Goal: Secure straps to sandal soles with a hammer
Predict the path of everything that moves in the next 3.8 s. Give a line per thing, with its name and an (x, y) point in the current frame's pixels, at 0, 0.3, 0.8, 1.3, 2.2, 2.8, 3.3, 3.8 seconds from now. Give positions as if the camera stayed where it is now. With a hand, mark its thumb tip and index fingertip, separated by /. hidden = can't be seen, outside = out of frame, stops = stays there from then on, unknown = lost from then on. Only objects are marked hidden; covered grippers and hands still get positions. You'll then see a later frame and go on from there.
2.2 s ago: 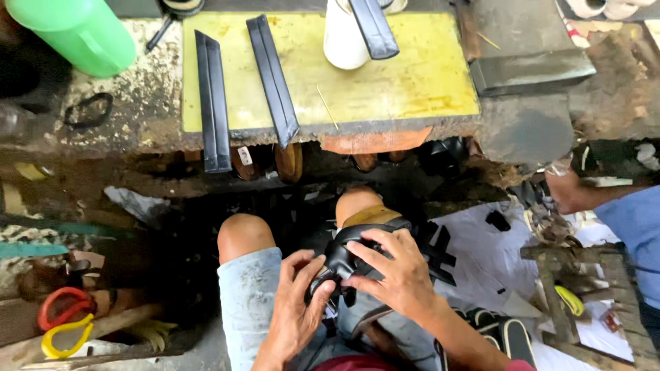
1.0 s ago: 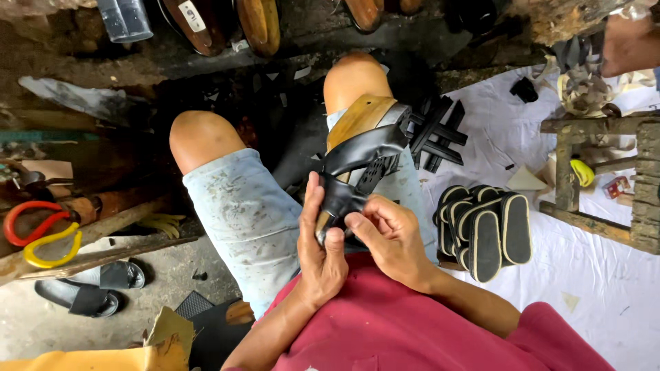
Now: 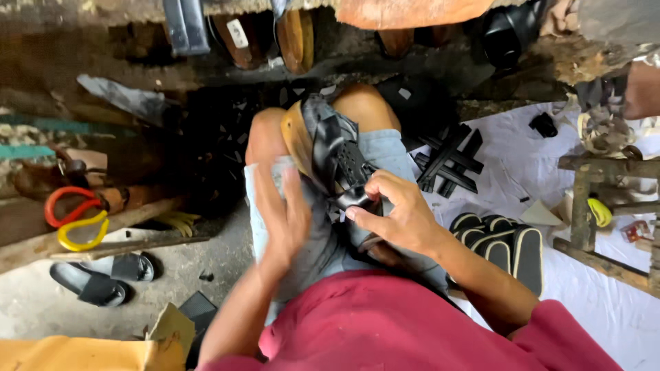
black sandal on wooden last: (328, 155) (354, 188) (344, 192) (349, 191) (334, 200) (338, 197) (333, 194) (305, 206)
left hand: (315, 176)/(300, 146) (310, 148)/(317, 139) (364, 206)/(362, 189) (365, 201)/(356, 209) (369, 220)/(371, 202) (361, 216)/(358, 195) (347, 229)/(342, 193) (301, 228)/(290, 175)
right hand: (350, 213)/(375, 207) (383, 213)/(400, 206) (376, 217)/(375, 210) (374, 203)/(378, 205) (369, 192)/(380, 200) (366, 218)/(366, 194) (364, 214)/(354, 191) (315, 218)/(306, 187)

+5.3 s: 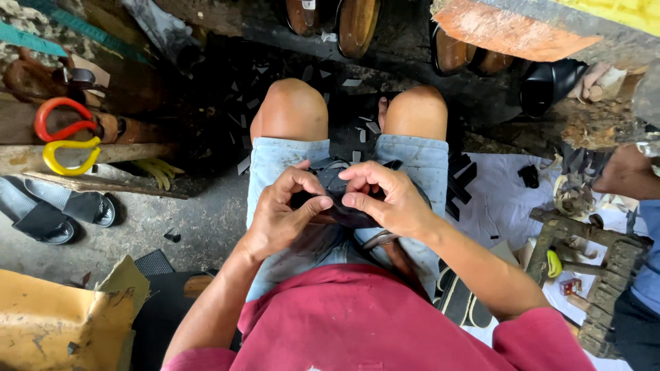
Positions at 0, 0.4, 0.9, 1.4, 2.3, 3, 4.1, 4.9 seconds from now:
black sandal on wooden last: (338, 194) (339, 196) (341, 193) (349, 197) (359, 199) (361, 193) (308, 221) (306, 227)
left hand: (332, 203)/(319, 195) (326, 186)/(304, 191) (312, 180)/(304, 165) (338, 204)/(317, 174) (342, 204)/(313, 169) (307, 207)/(284, 194) (279, 187)/(293, 163) (288, 224)/(292, 200)
right hand: (342, 204)/(339, 180) (339, 192)/(341, 179) (334, 195)/(337, 186) (354, 186)/(357, 163) (351, 210)/(396, 153) (358, 223)/(348, 213) (302, 220)/(311, 185) (301, 203)/(308, 175)

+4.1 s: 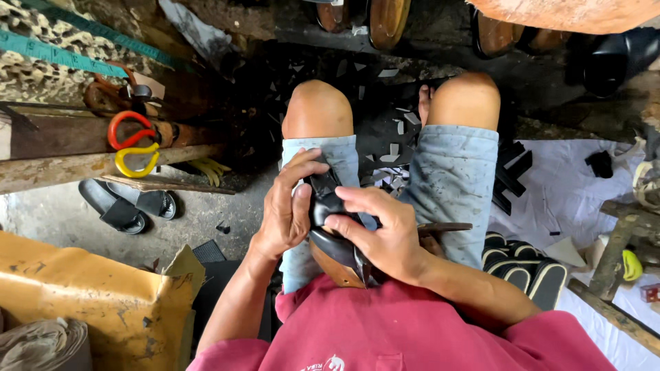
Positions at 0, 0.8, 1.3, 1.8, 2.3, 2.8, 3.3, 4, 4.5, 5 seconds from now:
black sandal on wooden last: (335, 222) (335, 227) (339, 223) (346, 216) (344, 220) (345, 226) (343, 219) (416, 162) (415, 157) (423, 155)
left hand: (306, 190)/(319, 167) (317, 225)/(319, 201) (329, 222)/(337, 197) (328, 219)/(328, 195) (333, 219)/(331, 193) (334, 222)/(335, 199) (320, 235)/(329, 206) (419, 201)/(416, 172) (442, 190)/(434, 184) (442, 174)/(428, 180)
right hand: (331, 221)/(339, 186) (330, 203)/(337, 176) (350, 194)/(345, 175) (369, 169)/(367, 159) (341, 199)/(346, 180) (332, 202)/(341, 185) (367, 296)/(362, 214) (430, 199)/(428, 168) (441, 187)/(441, 180) (444, 194)/(442, 161)

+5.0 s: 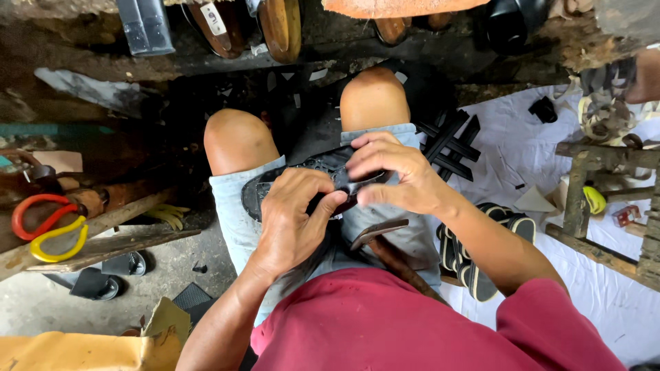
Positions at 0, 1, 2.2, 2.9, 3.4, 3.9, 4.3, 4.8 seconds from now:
black sandal on wooden last: (325, 173) (329, 181) (298, 163) (328, 159) (332, 167) (320, 163) stops
wooden-handled hammer: (385, 250) (385, 250) (385, 250) (389, 253) (411, 241) (389, 180) (432, 171) (397, 195)
left hand: (343, 190)/(334, 199) (340, 187)/(319, 168) (325, 215)/(308, 176) (318, 184)/(284, 162) (305, 163)/(289, 145) (298, 164)/(284, 147) (290, 158)/(268, 137) (287, 165)/(265, 129)
right hand: (357, 205)/(351, 171) (351, 173)/(362, 139) (369, 201)/(365, 180) (396, 281)/(419, 280) (405, 281)/(404, 256) (379, 207)/(398, 209) (408, 195)/(406, 197) (365, 213)/(369, 211)

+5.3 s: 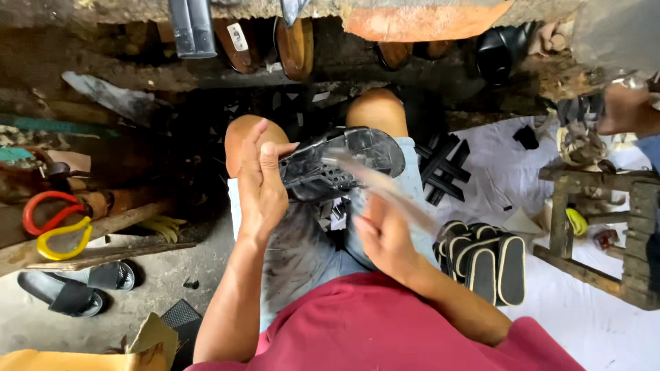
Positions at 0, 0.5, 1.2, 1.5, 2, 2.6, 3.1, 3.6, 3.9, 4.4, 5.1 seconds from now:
black sandal on wooden last: (338, 165) (330, 164) (327, 160) (324, 163) (326, 160) (331, 159) (329, 164) (326, 162) (323, 154) (324, 163) (323, 164)
wooden-handled hammer: (377, 201) (372, 202) (341, 197) (344, 203) (413, 222) (369, 192) (362, 201) (454, 222) (435, 185) (414, 189) (395, 198)
left hand: (268, 146)/(262, 117) (245, 150)/(264, 127) (227, 186)/(260, 132) (234, 191)/(260, 136) (241, 182)/(259, 138) (247, 181)/(266, 145) (252, 170)/(265, 144) (243, 148)/(260, 140) (241, 136)/(260, 137) (244, 146)/(262, 143) (247, 163)/(253, 152)
right hand: (352, 224)/(357, 217) (346, 220)/(356, 204) (337, 219)/(351, 212) (341, 226)/(350, 223) (356, 226)/(362, 221) (363, 229)/(369, 226) (367, 228)/(364, 214) (420, 227)/(427, 206) (418, 209)/(420, 210) (422, 206)/(426, 199) (401, 221)/(408, 212)

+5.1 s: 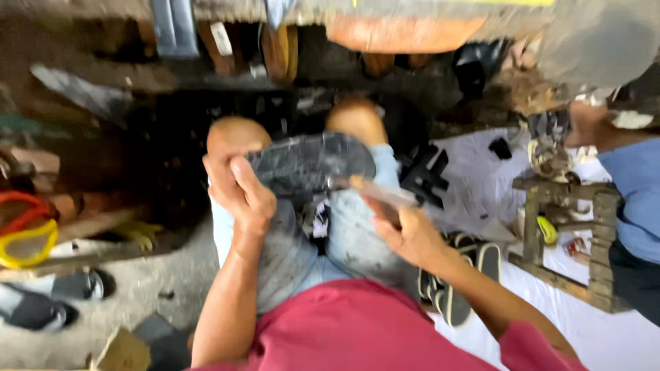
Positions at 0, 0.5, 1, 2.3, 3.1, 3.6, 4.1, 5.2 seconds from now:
black sandal on wooden last: (307, 165) (304, 164) (294, 172) (292, 156) (298, 153) (306, 168) (305, 180) (317, 169)
wooden-handled hammer: (377, 202) (392, 185) (325, 201) (332, 183) (360, 193) (398, 178) (382, 175) (368, 269)
left hand: (229, 161)/(236, 151) (212, 163)/(234, 150) (201, 191)/(236, 155) (210, 157)/(236, 138) (202, 126)/(231, 138) (245, 162)/(239, 160) (259, 176)/(255, 159) (327, 207)/(299, 137)
right hand: (383, 225)/(390, 215) (386, 212)/(388, 214) (339, 228)/(346, 204) (337, 208)/(339, 206) (358, 208)/(358, 195) (403, 205)/(398, 231) (386, 199)/(400, 202) (382, 299)/(399, 304)

